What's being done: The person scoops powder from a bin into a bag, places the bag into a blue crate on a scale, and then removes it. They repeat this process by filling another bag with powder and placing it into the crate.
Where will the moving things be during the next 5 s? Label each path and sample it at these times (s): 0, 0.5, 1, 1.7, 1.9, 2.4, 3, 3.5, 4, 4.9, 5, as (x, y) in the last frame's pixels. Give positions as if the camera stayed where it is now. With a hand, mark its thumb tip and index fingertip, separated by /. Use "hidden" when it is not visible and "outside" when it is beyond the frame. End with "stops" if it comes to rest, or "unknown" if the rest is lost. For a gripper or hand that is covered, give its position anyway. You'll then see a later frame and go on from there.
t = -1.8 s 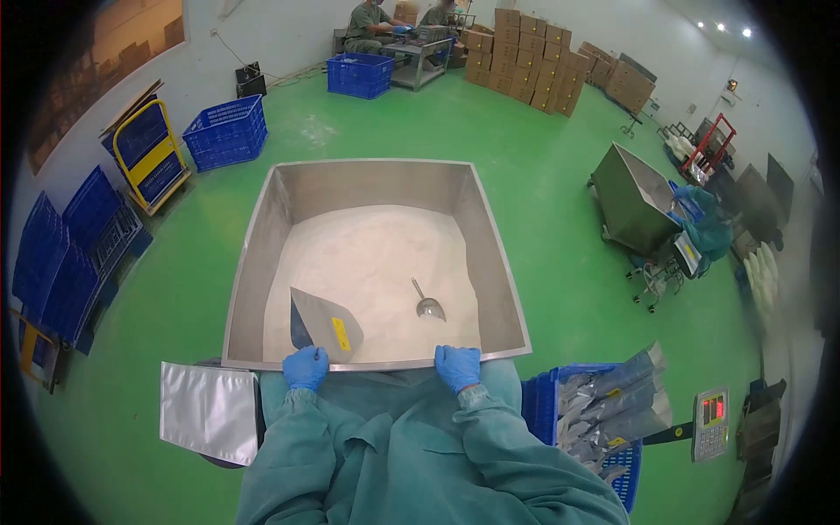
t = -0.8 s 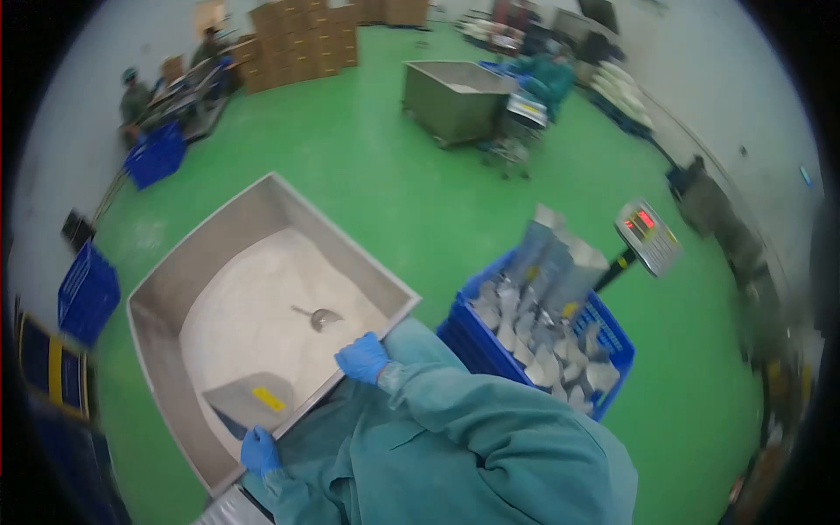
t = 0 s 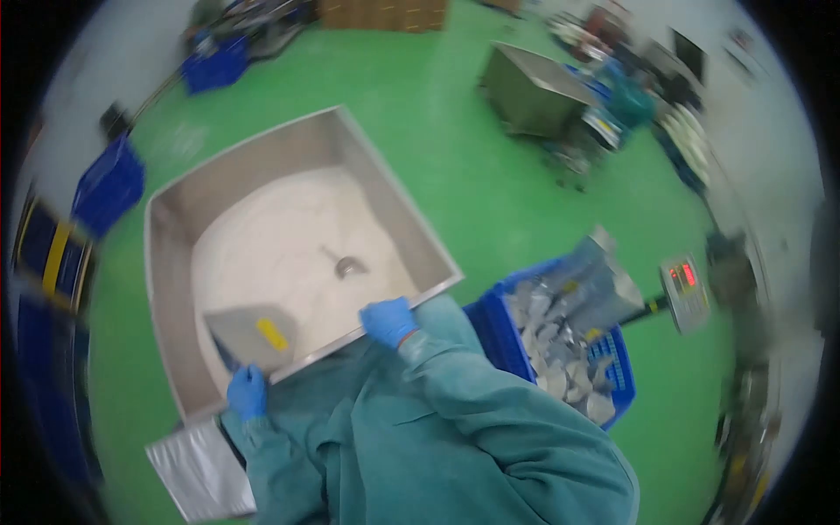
metal scoop: (348, 266) (348, 266) (346, 257) (323, 297) (285, 247) (281, 284) (337, 311) (335, 290) (269, 261) (337, 314) (323, 280)
silver foil bag with yellow label: (249, 336) (242, 334) (243, 332) (243, 336) (239, 343) (247, 346) (252, 286) (276, 280) (273, 282) (267, 282) (265, 281)
left hand: (252, 365)/(252, 376) (245, 360)/(247, 372) (253, 364)/(252, 375) (254, 371)/(252, 370) (258, 379)/(253, 376) (259, 397)/(252, 399) (230, 326)/(232, 315) (262, 304)/(263, 301) (266, 303)/(263, 303) (259, 304)/(257, 303) (258, 304)/(257, 303)
right hand: (365, 314)/(374, 322) (340, 297)/(349, 292) (339, 238)/(332, 235) (341, 268)/(320, 266) (313, 228)/(289, 231) (298, 270)/(288, 271) (348, 295)/(345, 293) (351, 267)/(352, 269) (288, 223)/(278, 224) (352, 281)/(355, 284) (337, 251)/(343, 252)

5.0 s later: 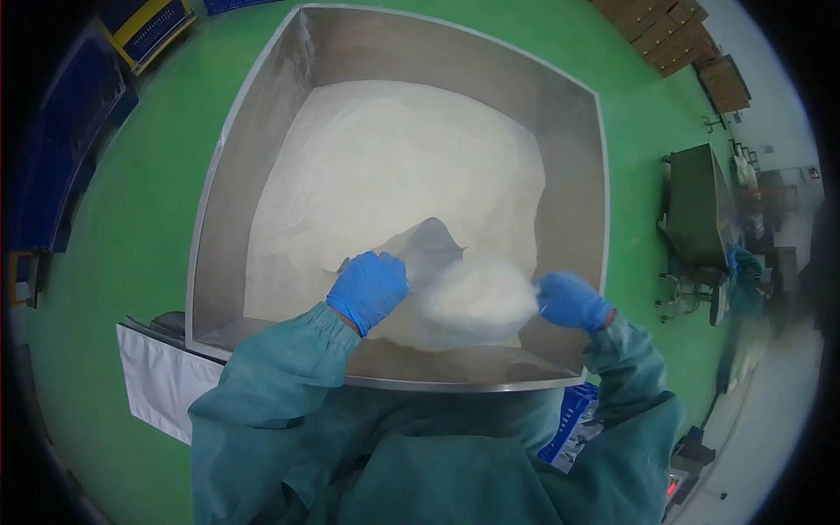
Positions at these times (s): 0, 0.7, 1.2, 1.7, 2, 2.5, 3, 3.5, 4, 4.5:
metal scoop: (480, 299) (491, 207) (445, 312) (470, 243) (496, 287) (483, 294) stops
silver foil bag with yellow label: (417, 256) (412, 260) (415, 261) (425, 254) (416, 257) (466, 207) (426, 322) (443, 368) (644, 512) outside
left hand: (387, 276)/(387, 275) (379, 277)/(379, 261) (380, 280)/(380, 270) (381, 282)/(381, 281) (375, 282)/(372, 280) (390, 255)/(393, 240) (375, 399)/(376, 390) (437, 470)/(464, 456) (392, 360)/(399, 316) (351, 309)/(351, 304)
right hand: (531, 301)/(530, 299) (518, 214)/(504, 195) (485, 295)/(475, 289) (503, 259)/(516, 257) (460, 261)/(482, 261) (547, 257)/(545, 267) (493, 400)/(498, 386) (536, 468)/(540, 447) outside outside

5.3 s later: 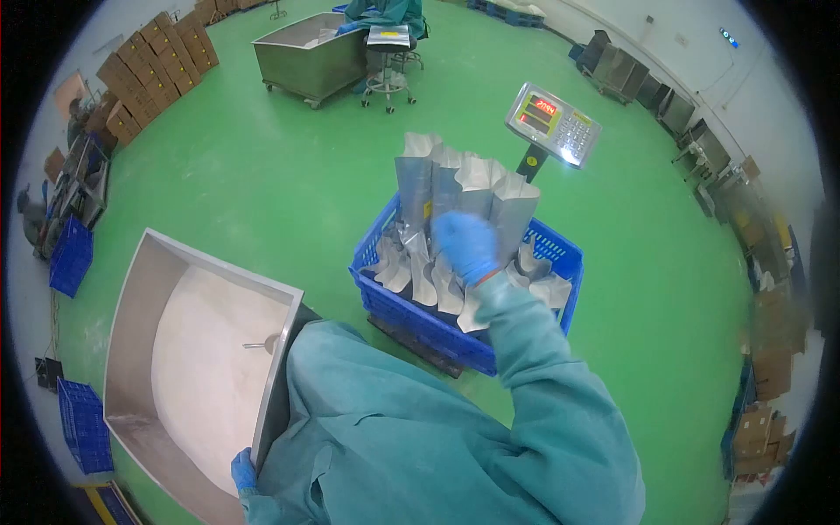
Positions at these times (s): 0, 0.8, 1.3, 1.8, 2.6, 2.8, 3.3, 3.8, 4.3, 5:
metal scoop: (269, 344) (269, 344) (269, 344) (269, 344) (269, 344) (269, 344) (269, 344) (237, 342) (208, 340) (205, 392)
silver foil bag with yellow label: outside outside outside outside outside outside (183, 459) (196, 456) (203, 450) (211, 451)
left hand: (246, 452)/(249, 449) (243, 455)/(253, 460) (241, 496)/(241, 494) outside outside outside (218, 483)/(202, 473) (198, 488)/(196, 486) (201, 472)/(197, 469) (222, 433)/(224, 434)
right hand: (440, 228)/(444, 232) (266, 417)/(267, 408) (258, 411)/(261, 401) (248, 394)/(257, 387) (242, 395)/(247, 385) (220, 449)/(198, 426) (167, 436)/(168, 433) (254, 356)/(244, 354) (220, 321)/(221, 319) (210, 355)/(212, 353)

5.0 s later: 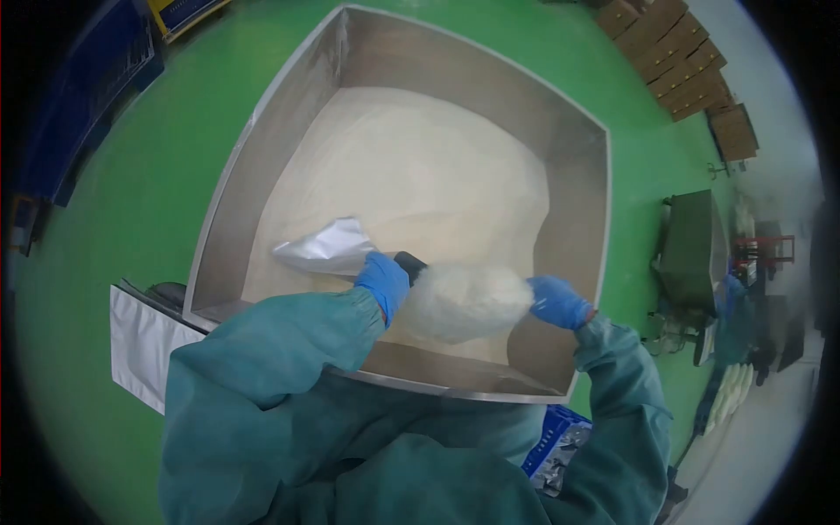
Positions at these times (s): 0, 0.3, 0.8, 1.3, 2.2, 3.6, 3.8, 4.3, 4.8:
metal scoop: (475, 299) (466, 266) (446, 290) (466, 311) (417, 329) (460, 279) stops
silver foil bag with yellow label: (344, 252) (398, 267) (411, 259) (411, 258) (408, 259) (424, 230) (443, 260) (461, 371) outside
left hand: (388, 287)/(383, 286) (414, 286)/(409, 282) (380, 273)/(382, 256) (383, 274)/(380, 269) (374, 270)/(375, 263) (374, 243)/(376, 228) (384, 289)/(384, 287) (420, 416)/(423, 411) (579, 402)/(652, 348)
right hand: (519, 300)/(515, 294) (519, 263)/(509, 244) (459, 290)/(457, 287) (509, 308)/(508, 306) (450, 311)/(445, 306) (484, 237)/(485, 247) (514, 300)/(515, 300) (521, 450)/(543, 414) outside

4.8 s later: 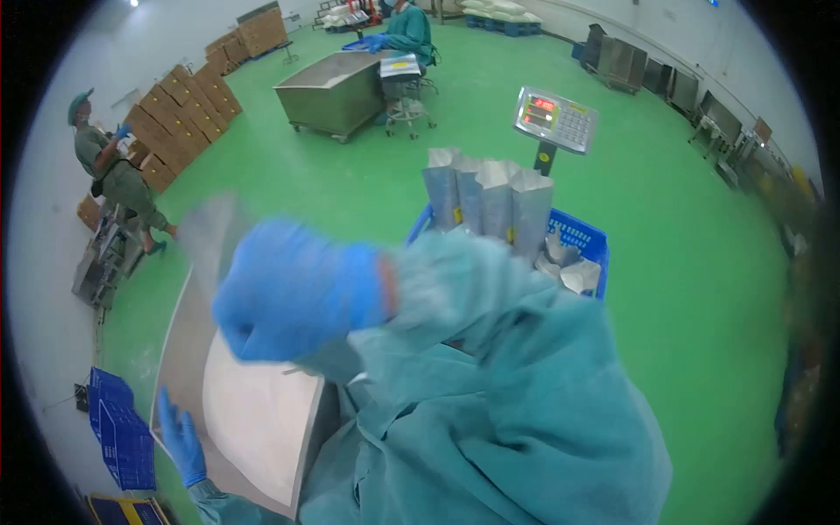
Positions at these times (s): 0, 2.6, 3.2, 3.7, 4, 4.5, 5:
silver foil bag with yellow label: (220, 243) (559, 223) stops
left hand: (178, 415)/(158, 393) outside outside unknown
right hand: (250, 330)/(260, 321) (306, 432)/(302, 421) (306, 437)/(303, 436) unknown

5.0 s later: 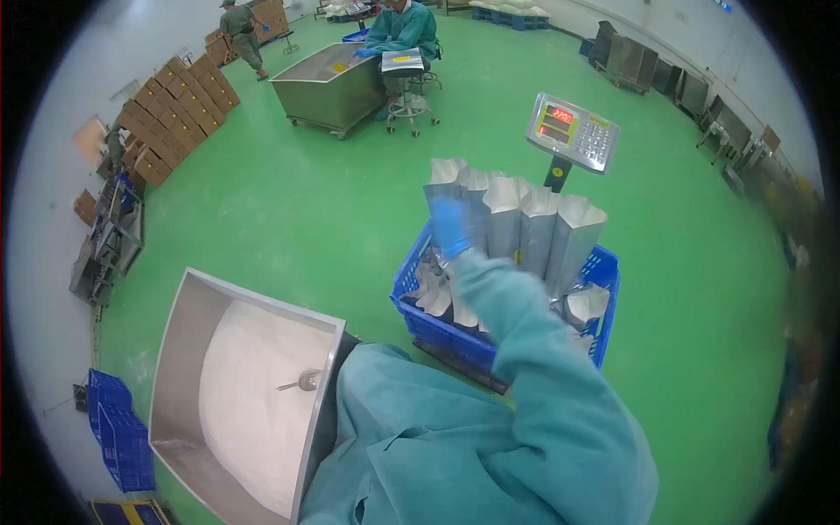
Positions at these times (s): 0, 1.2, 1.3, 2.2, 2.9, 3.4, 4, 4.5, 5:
metal scoop: (307, 381) (307, 381) (307, 381) (307, 381) (307, 381) (307, 381) (307, 381) (231, 335) (330, 409)
silver foil bag with yellow label: hidden (286, 438) (285, 434) (272, 463) (272, 468) (265, 471) (228, 464) (235, 454) (240, 442)
left hand: (292, 511)/(278, 511) (315, 475)/(299, 451) (298, 465)/(291, 448) (292, 500)/(292, 500) (290, 495)/(289, 495) (280, 495)/(282, 496) (244, 502)/(237, 495) (242, 485)/(227, 478) (248, 478)/(243, 468)
right hand: (434, 211)/(435, 213) (276, 414)/(276, 412) (279, 393)/(279, 388) (563, 202)/(572, 199) (386, 259)/(378, 253) (301, 416)/(305, 399) (290, 402)/(283, 402) (231, 326)/(223, 331) (318, 410)/(312, 406)

